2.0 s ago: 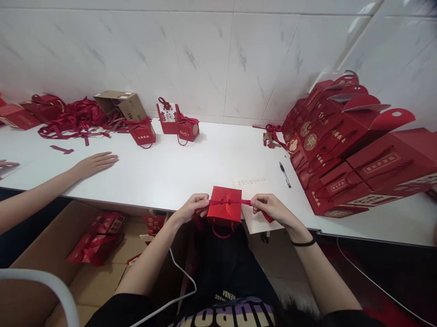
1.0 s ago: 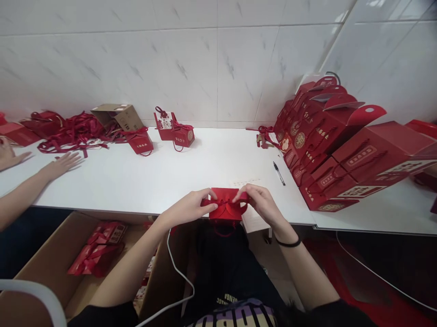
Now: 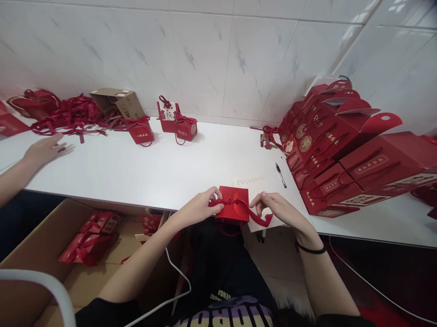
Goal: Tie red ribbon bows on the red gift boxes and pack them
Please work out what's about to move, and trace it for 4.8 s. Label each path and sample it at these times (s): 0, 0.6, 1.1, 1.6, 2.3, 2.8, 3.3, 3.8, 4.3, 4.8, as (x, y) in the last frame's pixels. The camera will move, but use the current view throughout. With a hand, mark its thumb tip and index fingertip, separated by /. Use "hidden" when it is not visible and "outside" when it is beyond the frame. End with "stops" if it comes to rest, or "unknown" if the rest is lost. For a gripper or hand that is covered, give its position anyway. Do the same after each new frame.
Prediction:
left hand: (221, 205)/(221, 203) (221, 205)/(221, 203) (220, 206)/(221, 200) (222, 196)/(221, 199) (225, 182)/(225, 183) (220, 193)/(225, 192) (226, 196)/(227, 200) (226, 193)/(232, 203) (224, 193)/(230, 204) (218, 191)/(226, 199)
right hand: (256, 193)/(252, 210) (249, 209)/(252, 217) (233, 193)/(231, 196) (232, 192)/(228, 188) (231, 196)/(233, 191) (230, 194)/(232, 192) (231, 193)/(231, 192) (235, 192)/(232, 191) (236, 199)/(230, 200) (242, 198)/(234, 200)

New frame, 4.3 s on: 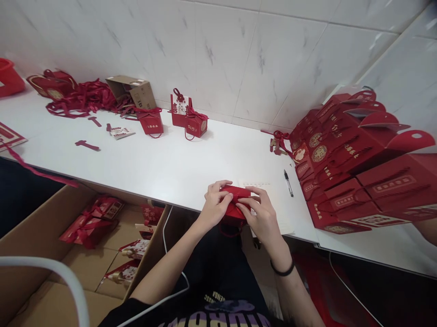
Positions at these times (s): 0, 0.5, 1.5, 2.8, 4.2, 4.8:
left hand: (230, 193)/(235, 205) (223, 191)/(231, 200) (224, 202)/(226, 202) (223, 196)/(218, 203) (227, 198)/(232, 184) (239, 200)/(241, 199)
right hand: (242, 201)/(236, 201) (249, 201)/(240, 202) (248, 199)/(250, 215) (250, 199)/(251, 208) (249, 201)/(257, 209) (255, 191)/(256, 196)

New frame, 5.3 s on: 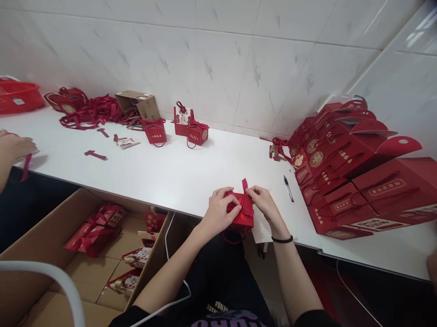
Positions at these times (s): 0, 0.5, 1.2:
left hand: (238, 207)/(240, 207) (237, 203)/(242, 194) (226, 201)/(221, 211)
right hand: (245, 187)/(248, 195) (248, 205)/(255, 218) (252, 207)/(258, 216)

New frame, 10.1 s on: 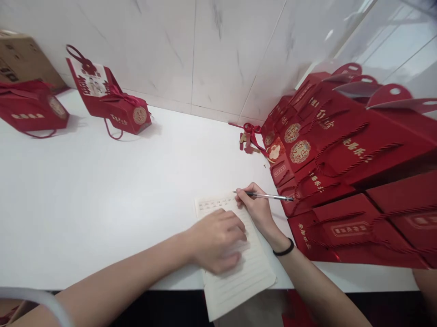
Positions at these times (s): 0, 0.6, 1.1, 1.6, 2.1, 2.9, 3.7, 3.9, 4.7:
red gift box with ribbon and gold emblem: (128, 114) (128, 114) (128, 114) (128, 114) (128, 114) (128, 114) (123, 122) (123, 124) (153, 239)
black and clear pen: (265, 195) (263, 198) (264, 197) (263, 197) (262, 214) (167, 222) outside stops
left hand: (235, 251)/(242, 239) (242, 264)/(252, 253) (241, 264)/(251, 253) (240, 268)/(248, 253) (224, 207)/(213, 213) (62, 197)/(71, 209) (89, 200)/(90, 185) (90, 201)/(91, 185) (64, 215)/(84, 205)
right hand: (237, 188)/(245, 195) (237, 192)/(246, 204) (238, 193)/(248, 205) (239, 194)/(251, 205) (249, 183)/(246, 183) (201, 182)/(192, 184) (108, 124)/(125, 101) (107, 128)/(125, 104) (144, 283)/(155, 217)

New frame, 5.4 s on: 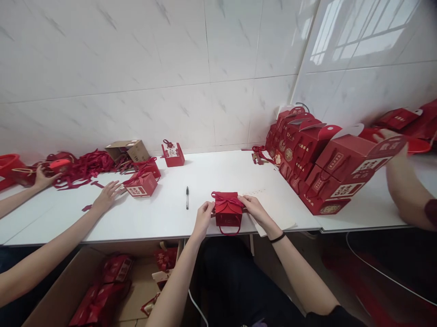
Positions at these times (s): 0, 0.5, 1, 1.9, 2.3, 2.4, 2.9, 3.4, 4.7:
red gift box with ribbon and gold emblem: (227, 209) (229, 210) (227, 210) (225, 216) (226, 218) (226, 218) (225, 220) stops
left hand: (216, 201)/(214, 211) (176, 208)/(176, 213) (176, 182)/(175, 187) (213, 210)/(208, 215) (219, 213)/(215, 216) (218, 212)/(214, 216) (215, 214)/(208, 221) (211, 213)/(205, 223) (215, 210)/(210, 217)
right hand: (236, 195)/(239, 205) (276, 183)/(280, 191) (293, 237)/(298, 248) (232, 204)/(239, 209) (233, 203)/(241, 213) (234, 204)/(241, 213) (235, 210)/(240, 216) (236, 206)/(246, 214) (220, 204)/(218, 209)

